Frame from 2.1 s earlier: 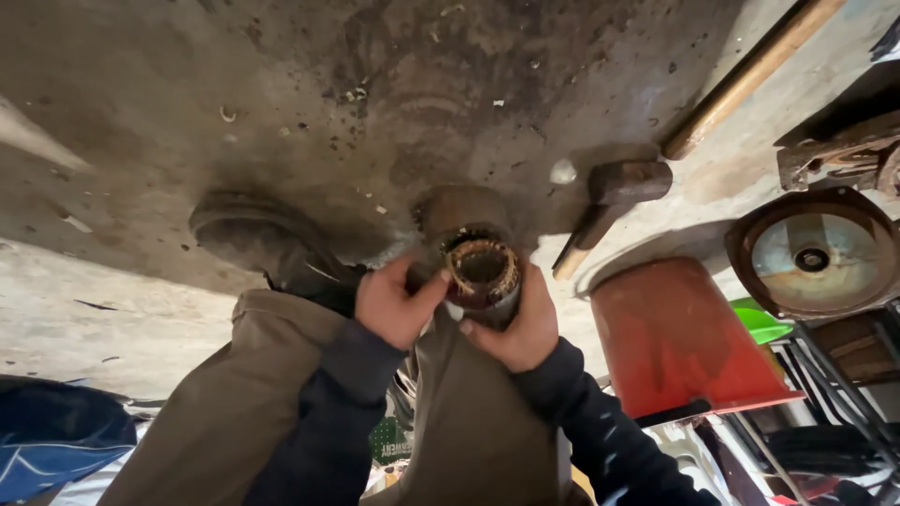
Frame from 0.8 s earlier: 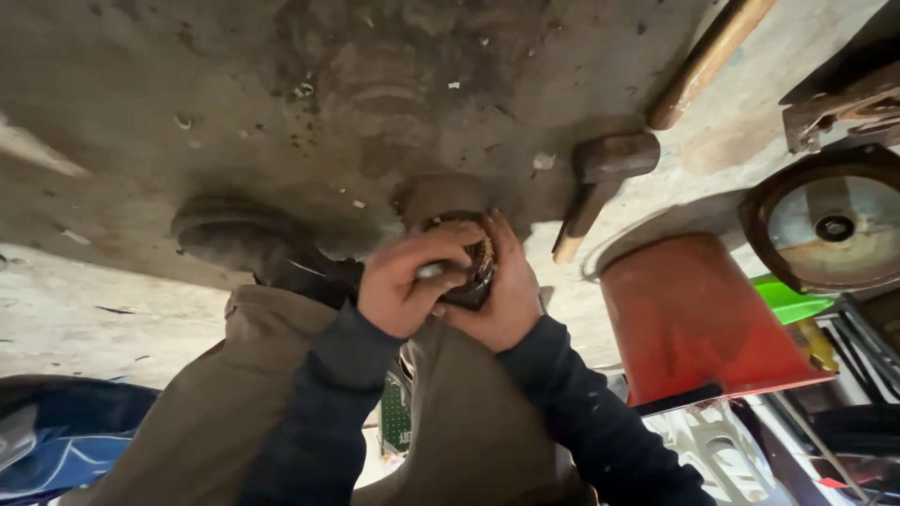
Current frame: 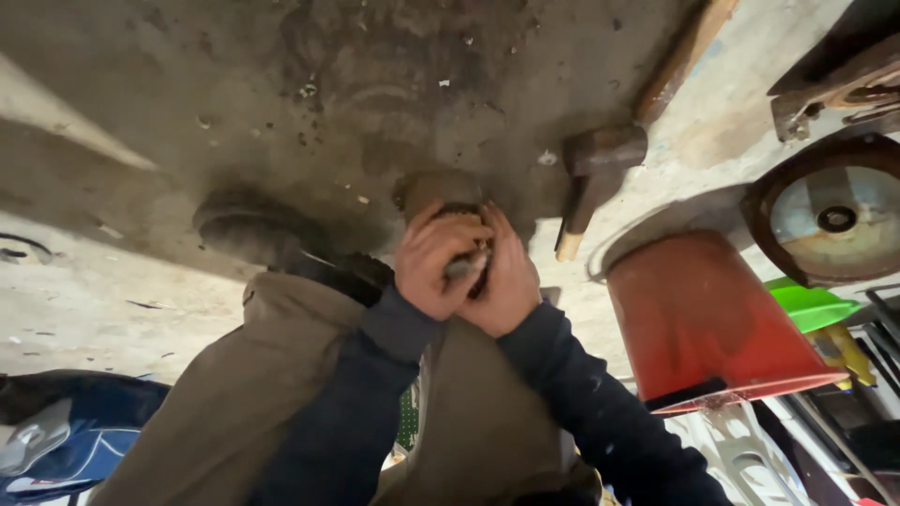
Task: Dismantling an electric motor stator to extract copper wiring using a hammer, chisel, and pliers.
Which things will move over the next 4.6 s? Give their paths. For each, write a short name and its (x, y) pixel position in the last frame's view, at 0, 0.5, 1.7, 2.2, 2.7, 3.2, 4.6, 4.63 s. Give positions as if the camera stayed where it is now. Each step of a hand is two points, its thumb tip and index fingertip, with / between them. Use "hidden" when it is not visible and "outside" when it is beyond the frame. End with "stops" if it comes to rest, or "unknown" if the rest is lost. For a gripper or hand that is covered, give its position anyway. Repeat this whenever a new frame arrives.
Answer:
motor stator with copper windings: (467, 253) (459, 289) hidden hidden hidden hidden hidden hidden
short wooden-handled sledgehammer: (593, 176) (592, 182) (534, 269) (587, 376) (776, 496) outside outside outside
flat steel chisel: (464, 263) (448, 266) (465, 239) (469, 225) (477, 223) (478, 212) (472, 203) (474, 204)
left hand: (483, 256)/(474, 252) (473, 255)/(470, 243) (479, 242)/(471, 225) (482, 232)/(466, 217) (489, 224)/(472, 211) (490, 223)/(476, 210) (488, 225)/(473, 201) (490, 224)/(473, 199)
right hand: (444, 282)/(492, 207) (566, 210)/(607, 181) (564, 347)/(583, 285) (589, 439)/(625, 391) (584, 443)/(619, 387) (645, 439)/(689, 410) (666, 432)/(730, 364) (621, 403)/(667, 342)

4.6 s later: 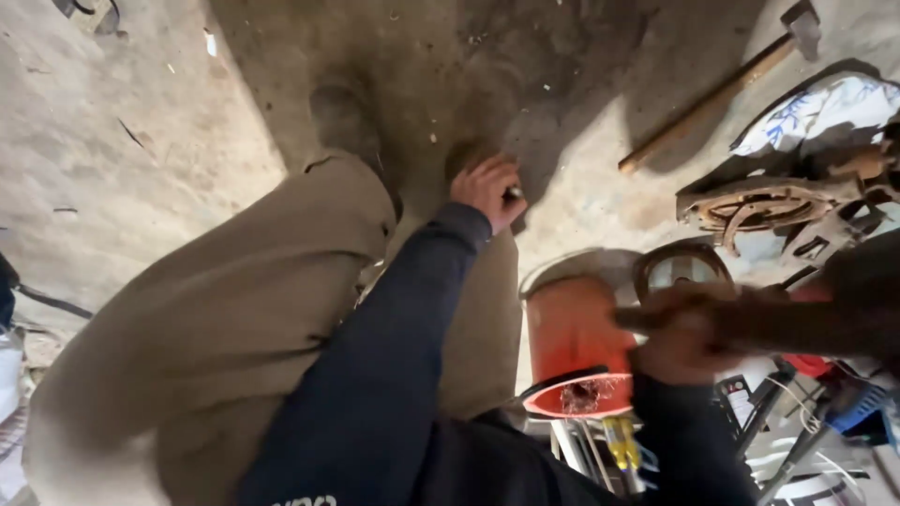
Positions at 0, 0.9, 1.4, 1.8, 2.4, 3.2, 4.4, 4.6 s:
short wooden-handled sledgehammer: (816, 320) (820, 313) (814, 361) (623, 245) (576, 180) stops
flat steel chisel: (513, 193) (515, 199) (510, 195) (510, 210) (490, 215) (501, 219) (471, 212) (570, 227)
left hand: (519, 210)/(515, 189) (520, 211)/(514, 194) (517, 205)/(510, 194) (518, 207)/(516, 194) (502, 237)/(469, 171) (502, 242)/(491, 180) (501, 236)/(494, 190) (501, 248)/(500, 192)
right hand: (624, 296)/(656, 267) (623, 291)/(646, 267) (624, 302)/(648, 283) (596, 283)/(613, 273) (561, 212)/(587, 199) (512, 227)/(513, 198) (507, 252)/(517, 227) (621, 228)/(599, 224)

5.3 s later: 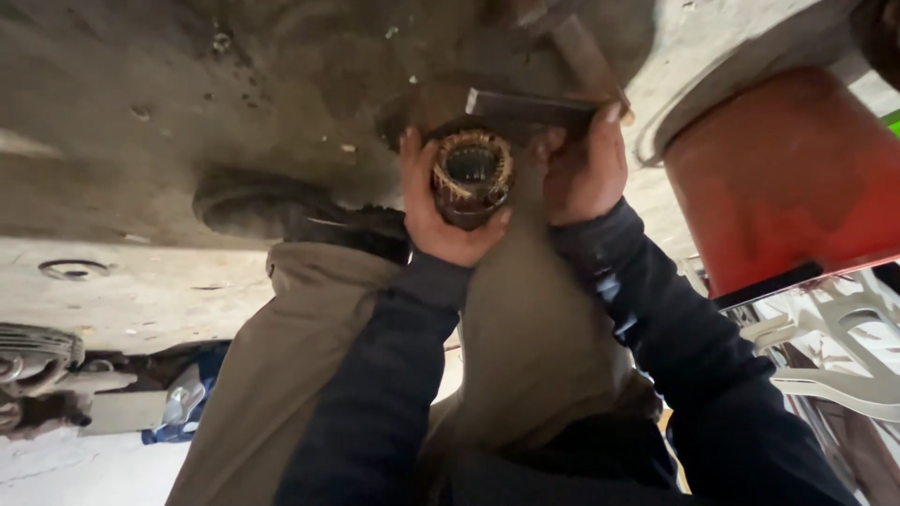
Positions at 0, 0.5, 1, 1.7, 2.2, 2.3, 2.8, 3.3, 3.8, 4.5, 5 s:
motor stator with copper windings: (472, 176) (472, 179) (471, 184) (468, 179) (469, 178) (467, 180) (494, 185) (496, 157) hidden hidden hidden
short wooden-handled sledgehammer: (574, 42) (574, 42) (574, 42) (574, 42) (574, 42) (574, 42) (574, 42) (562, 10) (692, 185) (633, 145) (756, 90)
flat steel chisel: (534, 108) (496, 116) (500, 157) (516, 185) (503, 183) (498, 193) (498, 198) (497, 159) (511, 123) (525, 98) (519, 109)
left hand: (502, 210)/(429, 149) (498, 209)/(428, 145) (464, 227)/(431, 144) (476, 224)/(431, 132) (499, 219)/(433, 145) (501, 216)/(441, 145) (500, 171)/(492, 132) (500, 147)/(489, 130) (517, 133)/(498, 106) (530, 128)/(500, 81) (519, 117)/(493, 75)
right hand: (619, 109)/(577, 112) (579, 121)/(534, 110) (585, 162)/(534, 149) (537, 218)/(517, 185) (509, 210)/(485, 172) (500, 209)/(483, 174) (492, 224)/(497, 171) (572, 81)/(611, 37) (674, 278)/(738, 218) (626, 256)/(661, 218) (700, 242)/(733, 228)

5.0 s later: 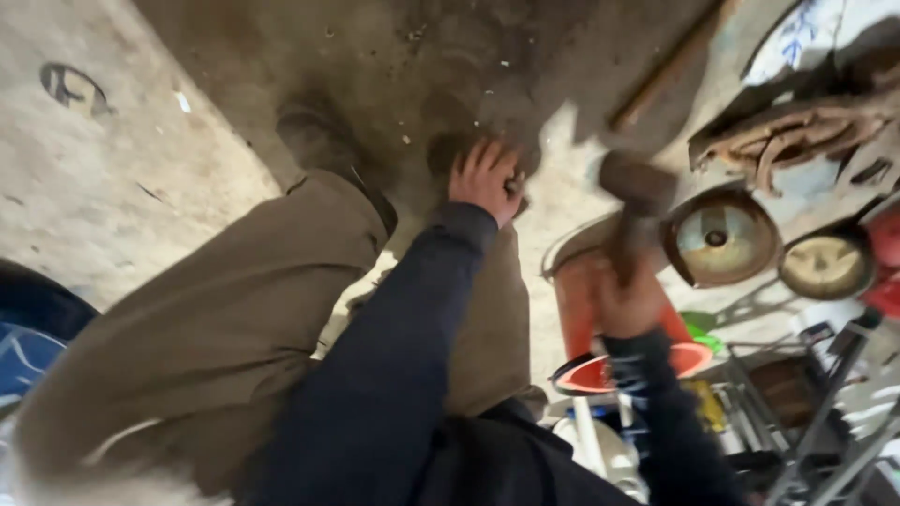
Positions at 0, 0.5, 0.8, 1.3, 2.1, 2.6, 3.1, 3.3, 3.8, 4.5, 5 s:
motor stator with copper windings: hidden (510, 186) (496, 191) (498, 203) (478, 202) (487, 195) (487, 196) (487, 194) (485, 193) (511, 180) (511, 181)
short wooden-handled sledgehammer: (634, 209) (582, 179) (579, 167) (576, 165) (576, 165) (576, 165) (576, 165) (576, 165) (576, 165) (576, 165) (580, 190)
flat steel chisel: (512, 186) (509, 193) (498, 198) (516, 198) (518, 230) (514, 244) (530, 191) (513, 194) (492, 186) (507, 191) (508, 192)
left hand: (518, 185)/(516, 156) (522, 197)/(500, 148) (516, 209)/(486, 155) (512, 212)/(491, 159) (492, 228)/(465, 162) (487, 212)/(463, 151) (490, 227)/(482, 157) (493, 226)/(482, 156) (498, 220)/(488, 156) (521, 187)/(505, 144) (516, 176)/(514, 148)
right hand: (604, 262)/(618, 262) (574, 210)/(570, 206) (552, 197)/(576, 171) (513, 203)/(500, 180) (541, 209)/(523, 211) (551, 226)/(526, 231) (542, 213)/(550, 196) (515, 218)/(522, 194) (501, 200)/(504, 184) (524, 195)/(550, 156) (570, 212)/(569, 201)

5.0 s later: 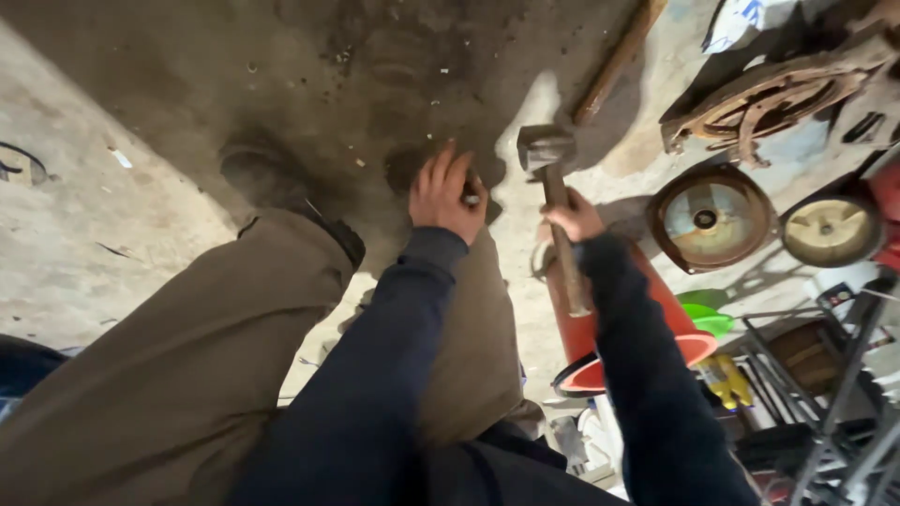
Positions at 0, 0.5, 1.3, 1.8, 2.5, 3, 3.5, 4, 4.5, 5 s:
motor stator with copper windings: (471, 187) hidden hidden hidden hidden hidden (457, 193) (454, 199) stops
short wooden-handled sledgehammer: (553, 183) (507, 220) (824, 257) (775, 279) (657, 171) (646, 195) (550, 161) (537, 146) stops
flat steel chisel: (470, 198) (474, 187) (481, 171) (489, 175) (483, 165) (480, 180) (461, 202) (425, 195) (500, 173) (493, 202)
left hand: (476, 180)/(470, 152) (487, 177)/(471, 159) (483, 176)/(473, 153) (488, 175)/(476, 151) (485, 170)/(473, 148) (484, 171)/(472, 151) (488, 211)/(425, 166) (485, 216)/(450, 169) (470, 232)/(426, 176) (464, 230)/(434, 181)
right hand: (545, 207)/(544, 196) (525, 268)/(547, 225) (655, 272)/(665, 257) (582, 278)/(590, 253) (632, 247)/(620, 272) (610, 257)/(615, 228) (550, 190)/(552, 185) (428, 208)/(430, 187) (555, 173)/(521, 170) (548, 196)/(515, 197)

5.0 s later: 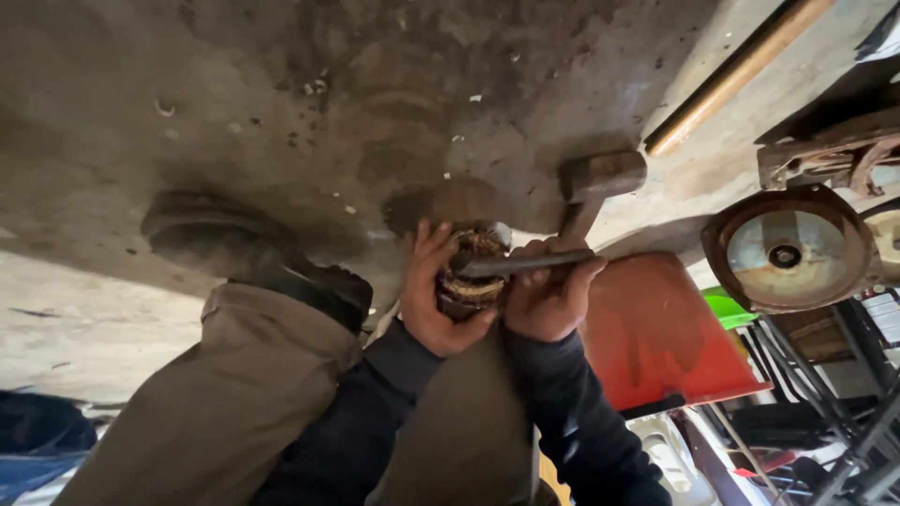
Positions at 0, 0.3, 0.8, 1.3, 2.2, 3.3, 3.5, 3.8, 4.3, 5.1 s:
motor stator with copper windings: (474, 273) (476, 272) (476, 270) (496, 288) hidden hidden hidden hidden hidden (479, 275)
short wooden-handled sledgehammer: (592, 197) (592, 197) (592, 197) (592, 197) (580, 186) (571, 287) (899, 296) (575, 259) (575, 252) (596, 194)
flat steel chisel: (527, 263) (534, 264) (514, 289) (495, 295) (499, 262) (498, 242) (497, 228) (497, 206) (499, 232) (482, 285)
left hand: (492, 309)/(449, 245) (495, 307)/(454, 242) (494, 309)/(454, 237) (496, 294)/(495, 242) (505, 256)/(509, 241) (509, 248)/(503, 215) (502, 238)/(497, 207) (507, 250)/(497, 209) (526, 254)/(487, 190) (513, 303)/(435, 245)
right hand: (604, 260)/(558, 259) (567, 274)/(590, 256) (516, 318)/(508, 275) (493, 292)/(499, 267) (557, 216)/(595, 195) (575, 348)/(599, 311) (784, 382)/(816, 342) (577, 344)/(602, 306) (613, 348)/(656, 305) (584, 224)/(600, 205)

